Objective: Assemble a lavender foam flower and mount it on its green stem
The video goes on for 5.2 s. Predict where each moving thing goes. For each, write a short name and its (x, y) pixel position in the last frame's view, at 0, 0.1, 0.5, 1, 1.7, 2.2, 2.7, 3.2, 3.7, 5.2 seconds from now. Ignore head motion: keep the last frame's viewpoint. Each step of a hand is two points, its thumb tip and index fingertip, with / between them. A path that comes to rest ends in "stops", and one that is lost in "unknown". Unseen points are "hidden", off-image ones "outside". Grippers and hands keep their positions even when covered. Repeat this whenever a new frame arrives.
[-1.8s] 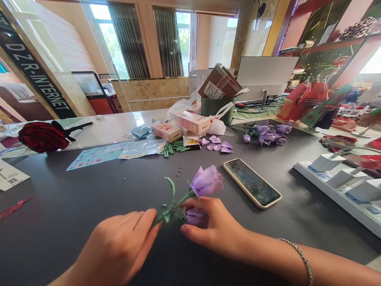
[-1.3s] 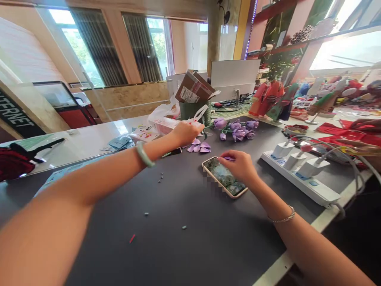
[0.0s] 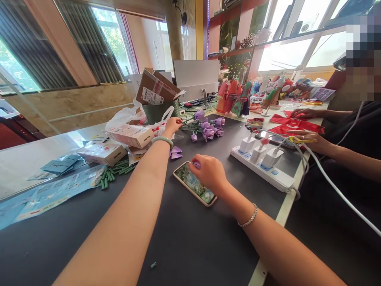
lavender flower on green stem: (194, 118) (195, 118) (192, 118) (192, 124) (198, 121) (203, 120) (201, 124) (201, 124) (200, 128) (200, 128)
lavender flower head: (196, 164) (196, 165) (197, 162) (197, 162) (196, 162) (195, 163) (195, 163) (194, 164) (205, 151) (189, 142)
right hand: (191, 164)/(192, 166) (191, 164)/(192, 166) (190, 162)/(191, 161) (191, 162)/(192, 161) (190, 163)/(191, 162) (190, 163)/(190, 163) (190, 164)/(190, 164) (189, 164)/(191, 165) (199, 154)/(200, 148) (187, 143)/(190, 141)

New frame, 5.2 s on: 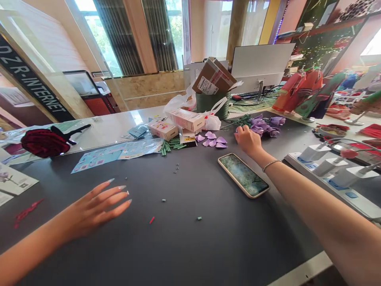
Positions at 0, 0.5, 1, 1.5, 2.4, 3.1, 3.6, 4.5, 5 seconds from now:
cluster of small red pieces: (27, 212) (27, 212) (27, 212) (27, 212) (32, 210) (112, 188) hidden hidden hidden
left hand: (104, 208)/(129, 207) (113, 207)/(129, 187) (154, 248)/(156, 194) (106, 231)/(100, 194) (47, 208)/(35, 197) (122, 204)/(122, 177) (147, 195)/(140, 169) (200, 182)/(203, 151) (195, 177)/(205, 146)
right hand: (236, 134)/(239, 133) (177, 231)/(164, 202) (173, 231)/(160, 191) (141, 256)/(138, 198) (164, 174)/(173, 157) (121, 187)/(132, 166) (133, 184)/(134, 170) (193, 162)/(197, 150) (194, 156)/(200, 145)

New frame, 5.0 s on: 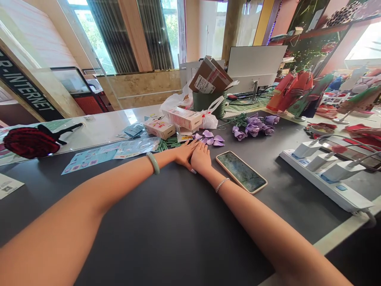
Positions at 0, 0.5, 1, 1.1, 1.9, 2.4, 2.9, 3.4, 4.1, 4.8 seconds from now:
narrow white carton with flower print: (8, 187) (8, 187) (8, 187) (8, 187) (8, 187) (8, 187) (8, 187) (8, 187) outside outside
left hand: (193, 175)/(203, 145) (193, 168)/(202, 141) (194, 165)/(200, 140) (193, 165)/(199, 139) (134, 127)/(130, 119) (173, 109)/(165, 101) unknown
right hand: (192, 155)/(197, 144) (195, 151)/(202, 139) (189, 143)/(203, 137) (188, 143)/(201, 137) (180, 153)/(187, 144) (181, 151)/(185, 148) (184, 151)/(188, 147) (183, 151)/(186, 150) (183, 151)/(187, 152) (182, 153)/(188, 154)

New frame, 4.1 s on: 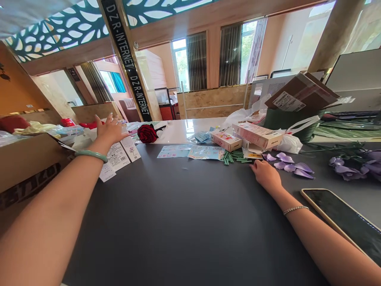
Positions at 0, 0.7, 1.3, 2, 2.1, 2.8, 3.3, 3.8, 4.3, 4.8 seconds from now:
narrow white carton with flower print: (129, 146) (157, 152) (192, 162) (200, 157) (200, 155) stops
bunch of short green stem tubes: (236, 157) (236, 157) (236, 157) (236, 157) (236, 157) (236, 157) (236, 157) (236, 157) (228, 154) (228, 154)
left hand: (136, 131)/(126, 128) (151, 140)/(145, 139) (174, 167)/(176, 169) (212, 149)/(205, 150) (214, 150)/(207, 151) (213, 150)/(211, 150) (213, 149)/(209, 150) (213, 150)/(207, 150) stops
right hand: (251, 165)/(255, 168) (249, 168)/(256, 170) (250, 169)/(256, 170) (253, 158)/(257, 162) (253, 153)/(256, 158) (203, 109)/(203, 130) (202, 111)/(205, 129) (226, 136)/(229, 140) (219, 158)/(231, 149) (223, 157)/(230, 154)

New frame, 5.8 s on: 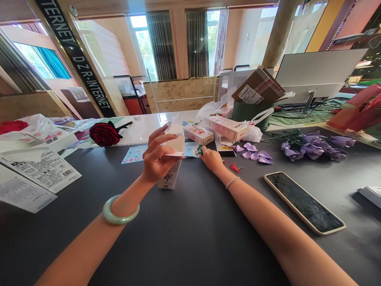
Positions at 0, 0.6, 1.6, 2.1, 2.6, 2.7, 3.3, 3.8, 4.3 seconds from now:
bunch of short green stem tubes: (203, 152) (222, 117) hidden hidden hidden hidden hidden hidden hidden
left hand: (184, 156)/(176, 155) (184, 156)/(176, 155) (177, 152)/(169, 152) (179, 153)/(169, 152) stops
right hand: (199, 156)/(203, 152) (220, 110)/(211, 115) (163, 130)/(165, 133) (198, 152)/(202, 151) (195, 153)/(195, 149) (195, 155)/(195, 151) (197, 156)/(200, 153) (193, 133)/(196, 137) (159, 133)/(172, 139)

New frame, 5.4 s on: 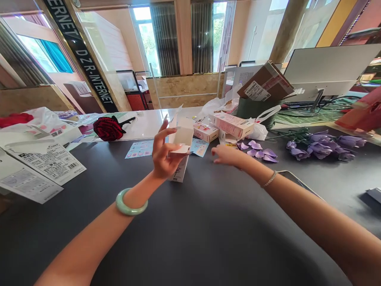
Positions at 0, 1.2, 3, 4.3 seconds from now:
narrow white carton with flower print: (181, 154) (189, 154) (192, 153) (192, 152)
left hand: (188, 153)/(181, 151) (193, 157)/(189, 154) stops
right hand: (213, 160)/(215, 156) (234, 163)/(240, 155) (222, 164)/(226, 159) (218, 144)/(223, 147)

